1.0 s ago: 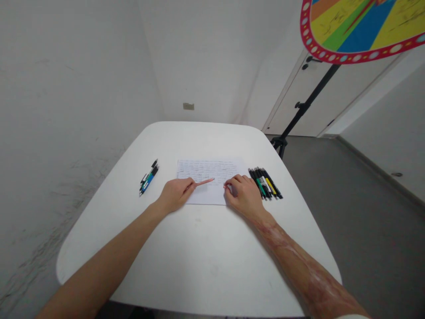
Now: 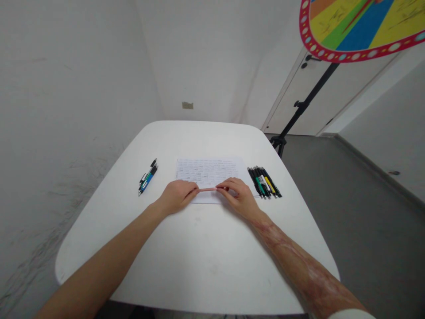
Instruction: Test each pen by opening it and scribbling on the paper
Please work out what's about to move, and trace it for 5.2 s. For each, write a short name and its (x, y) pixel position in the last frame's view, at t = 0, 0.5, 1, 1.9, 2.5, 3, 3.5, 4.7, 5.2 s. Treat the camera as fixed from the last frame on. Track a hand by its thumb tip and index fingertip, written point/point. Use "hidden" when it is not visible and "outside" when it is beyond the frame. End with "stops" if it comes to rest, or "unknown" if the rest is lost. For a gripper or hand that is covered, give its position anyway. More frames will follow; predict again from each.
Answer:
pink pen: (201, 190) (198, 187) (187, 184) (183, 187) stops
thin black ink refill: (216, 189) (218, 185) (226, 177) (217, 186) (196, 185) (197, 186) (197, 186) hidden (201, 185)
left hand: (198, 190)/(196, 194) (196, 188)/(194, 189) (188, 185)/(184, 186) (195, 191)/(191, 191) (191, 196)/(188, 200) (196, 199)/(189, 200) (177, 176)/(180, 175) (200, 186)/(195, 188) (197, 186)/(196, 186)
right hand: (217, 189)/(216, 190) (225, 185)/(224, 187) (234, 179)/(232, 180) (225, 185)/(224, 188) (217, 189)/(219, 194) (215, 190)/(219, 192) (237, 175)/(234, 175) (214, 191)/(213, 189) (215, 190)/(214, 190)

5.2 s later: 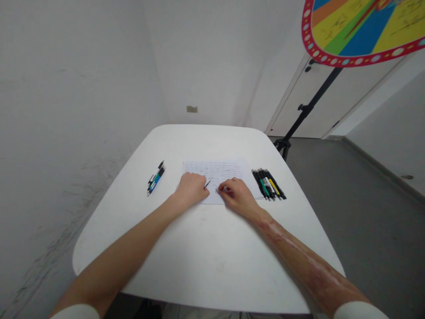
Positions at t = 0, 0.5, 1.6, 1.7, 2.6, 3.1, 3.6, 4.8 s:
pink pen: (190, 187) (190, 187) (190, 187) (190, 187) (190, 187) (190, 187) (190, 187) (206, 190)
thin black ink refill: (206, 186) (208, 191) (211, 193) (211, 192) (215, 191) (216, 191) (228, 179) hidden
left hand: (203, 187)/(201, 187) (203, 191)/(203, 194) (207, 193)/(208, 195) (207, 193)/(207, 195) (208, 193)/(210, 194) (211, 194)/(210, 192) (195, 185)/(190, 188) (207, 192)/(206, 191)
right hand: (220, 191)/(219, 191) (225, 185)/(226, 183) (220, 193)/(220, 188) (221, 192)/(221, 188) (223, 189)/(224, 190) (222, 189)/(222, 188) (232, 179)/(233, 178) (221, 191)/(221, 187)

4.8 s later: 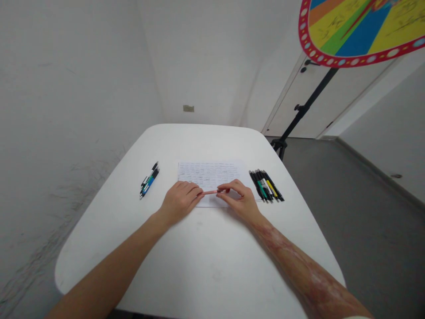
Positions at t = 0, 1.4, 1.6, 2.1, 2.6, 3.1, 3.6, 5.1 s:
pink pen: (202, 193) (201, 192) (201, 192) (204, 193) (205, 194) (206, 195) (208, 196) (209, 188)
right hand: (218, 194)/(218, 190) (224, 189)/(222, 188) (222, 191)/(221, 190) (221, 193)/(220, 193) (220, 194)/(218, 194) (222, 192)/(222, 198) (221, 193)/(225, 201) (224, 188)/(222, 180)

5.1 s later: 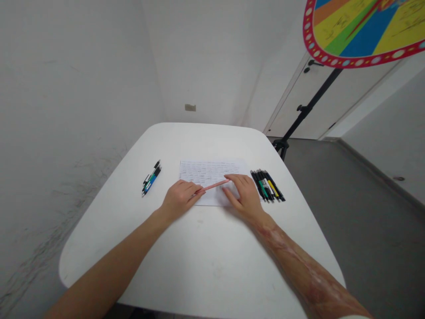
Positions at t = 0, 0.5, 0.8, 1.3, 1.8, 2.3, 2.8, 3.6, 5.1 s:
pink pen: (211, 187) (210, 187) (209, 192) (245, 171) (250, 172) (252, 170) (251, 170) (245, 187) (242, 187)
left hand: (203, 191)/(201, 191) (205, 193)/(202, 193) (206, 194)/(203, 194) (199, 194)/(198, 182) stops
right hand: (225, 187)/(224, 179) (218, 192)/(224, 168) (218, 196)/(206, 190) (247, 167)/(241, 177) (262, 158)/(255, 176) (265, 157)/(257, 176) (263, 157)/(256, 174) (227, 180)/(228, 182) (229, 185)/(232, 190)

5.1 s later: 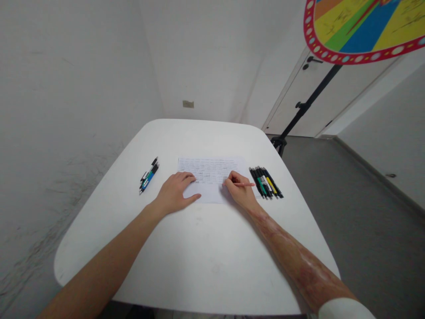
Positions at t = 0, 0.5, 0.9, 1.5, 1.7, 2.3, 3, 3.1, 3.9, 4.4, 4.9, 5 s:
pink pen: (241, 184) (241, 184) (242, 183) (243, 184) (243, 183) (235, 179) (276, 174) (271, 173) (251, 179) (252, 182) stops
small pink pen tip cone: hidden hidden hidden hidden hidden hidden (272, 163) (266, 162) (245, 168) stops
blue pen with black grip: (149, 178) (149, 178) (149, 178) (149, 178) (149, 178) (149, 178) (149, 178) (149, 178) (149, 178) (152, 178) (197, 185) (203, 189)
small silver pen tip cone: hidden hidden hidden hidden hidden hidden hidden hidden hidden (160, 166) (212, 180) (219, 186)
left hand: (200, 195)/(198, 182) (199, 195)/(198, 182) (200, 195)/(197, 182) (200, 195)/(198, 182) (200, 195)/(198, 182) (199, 195)/(198, 182) (199, 195)/(198, 182) (199, 194)/(198, 182) (186, 177)/(182, 171) (155, 174)/(150, 177) (197, 186)/(195, 185) (205, 191)/(202, 190)
right hand: (228, 182)/(231, 187) (229, 182)/(233, 187) (229, 181)/(234, 187) (230, 181)/(234, 187) (230, 181)/(234, 186) (230, 185)/(228, 172) (271, 177)/(263, 172) (266, 177)/(257, 174) (230, 187)/(227, 189) (223, 193)/(222, 198) (226, 186)/(228, 192) (223, 184)/(226, 193)

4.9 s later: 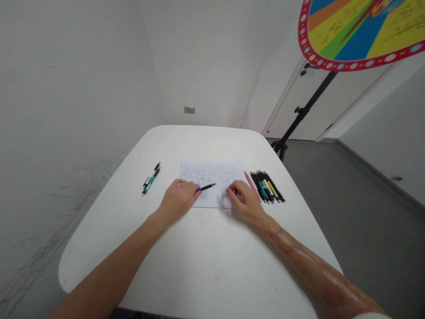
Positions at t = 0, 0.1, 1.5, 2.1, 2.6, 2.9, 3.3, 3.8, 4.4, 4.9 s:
blue pen with black grip: (199, 190) (205, 193) (208, 192) (208, 191) (206, 193) (206, 195) (204, 194) (203, 192) (197, 195) (193, 193)
small silver pen tip cone: (214, 184) (221, 190) (223, 191) (223, 190) (220, 192) (219, 192) (221, 190) (224, 189) (216, 195) (226, 189)
left hand: (199, 190)/(197, 189) (207, 195)/(204, 194) (206, 195)/(206, 196) (205, 194)/(202, 191) (204, 195)/(202, 193) (205, 196)/(202, 198) (207, 198)/(203, 196) (204, 195)/(207, 191) (208, 196)/(194, 200) (205, 193)/(192, 199)
right hand: (227, 190)/(230, 196) (225, 188)/(228, 197) (224, 189)/(224, 197) (223, 190)/(222, 196) (221, 192)/(218, 195) (220, 193)/(216, 194) (222, 193)/(218, 191) (224, 192)/(221, 190) (217, 198)/(212, 196) (230, 192)/(223, 193)

